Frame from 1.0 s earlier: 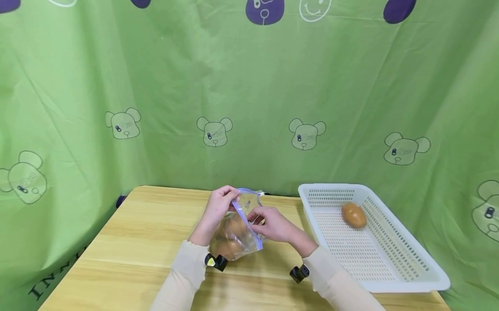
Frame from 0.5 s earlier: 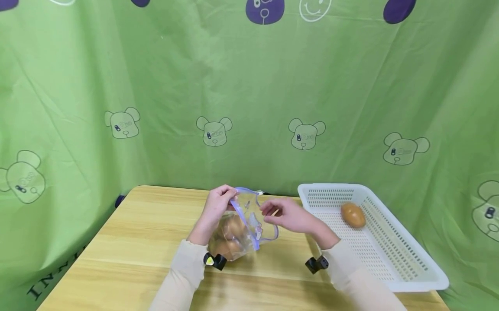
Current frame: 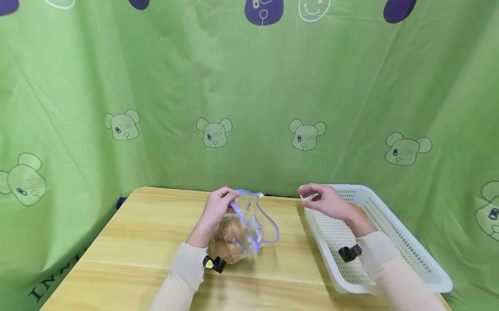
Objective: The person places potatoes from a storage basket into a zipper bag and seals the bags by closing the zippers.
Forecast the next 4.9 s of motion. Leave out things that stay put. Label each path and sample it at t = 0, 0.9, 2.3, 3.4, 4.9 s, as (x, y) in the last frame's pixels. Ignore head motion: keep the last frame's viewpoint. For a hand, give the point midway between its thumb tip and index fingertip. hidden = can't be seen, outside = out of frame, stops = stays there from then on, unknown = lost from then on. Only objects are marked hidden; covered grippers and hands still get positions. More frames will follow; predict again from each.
brown potato: (358, 213) (358, 213) (350, 215) (339, 219) (305, 213)
right hand: (311, 197) (352, 195) (355, 209) (344, 215) (313, 210)

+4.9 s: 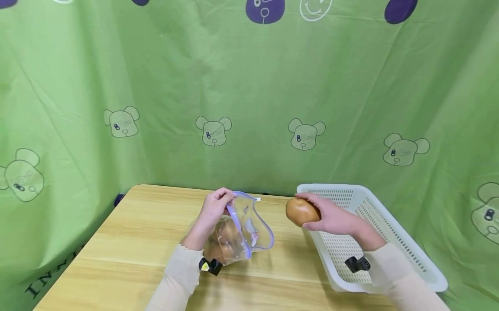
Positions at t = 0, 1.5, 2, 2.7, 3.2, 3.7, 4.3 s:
brown potato: (302, 213) (254, 220) (254, 218) (251, 225) (250, 228) (252, 230) (249, 224)
right hand: (311, 209) (264, 216) (262, 216) (258, 225) (259, 226) (260, 224) (256, 234)

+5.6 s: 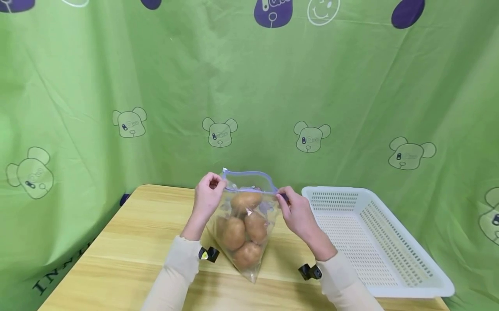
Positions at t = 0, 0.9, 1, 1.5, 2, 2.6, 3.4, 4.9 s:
clear zipper bag with purple seal: (245, 225) (249, 225) (250, 226) (254, 223) (256, 223) (258, 225) (261, 227) (260, 230)
brown potato: (246, 202) (240, 212) (239, 214) (227, 226) (234, 234) (237, 239) (242, 242) (243, 245)
left hand: (237, 181) (236, 186) (234, 186) (230, 188) (226, 189) (228, 191) (235, 192) (238, 191)
right hand: (289, 194) (296, 193) (298, 192) (311, 191) (318, 191) (324, 192) (311, 190) (242, 192)

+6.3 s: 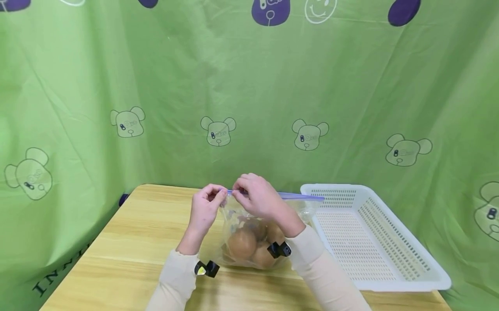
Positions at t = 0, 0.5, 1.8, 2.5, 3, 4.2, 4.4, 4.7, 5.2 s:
clear zipper bag with purple seal: (259, 229) (257, 229) (257, 229) (255, 229) (255, 230) (248, 229) stops
brown potato: (242, 244) (242, 243) (240, 243) (238, 243) (238, 244) (230, 237) (229, 237) (227, 233) (225, 226)
left hand: (238, 191) (237, 190) (232, 190) (228, 190) (228, 191) (222, 180) (221, 180) (221, 183) (225, 194)
right hand: (246, 192) (258, 193) (295, 195) (312, 195) (321, 197) (302, 187) (297, 185) (294, 183) (290, 189)

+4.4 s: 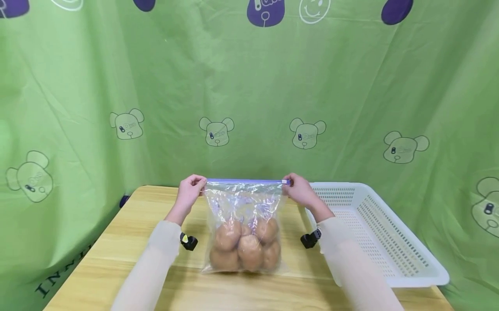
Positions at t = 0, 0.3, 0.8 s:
brown potato: (228, 236) (226, 232) (225, 226)
left hand: (219, 180) (220, 183) (224, 194)

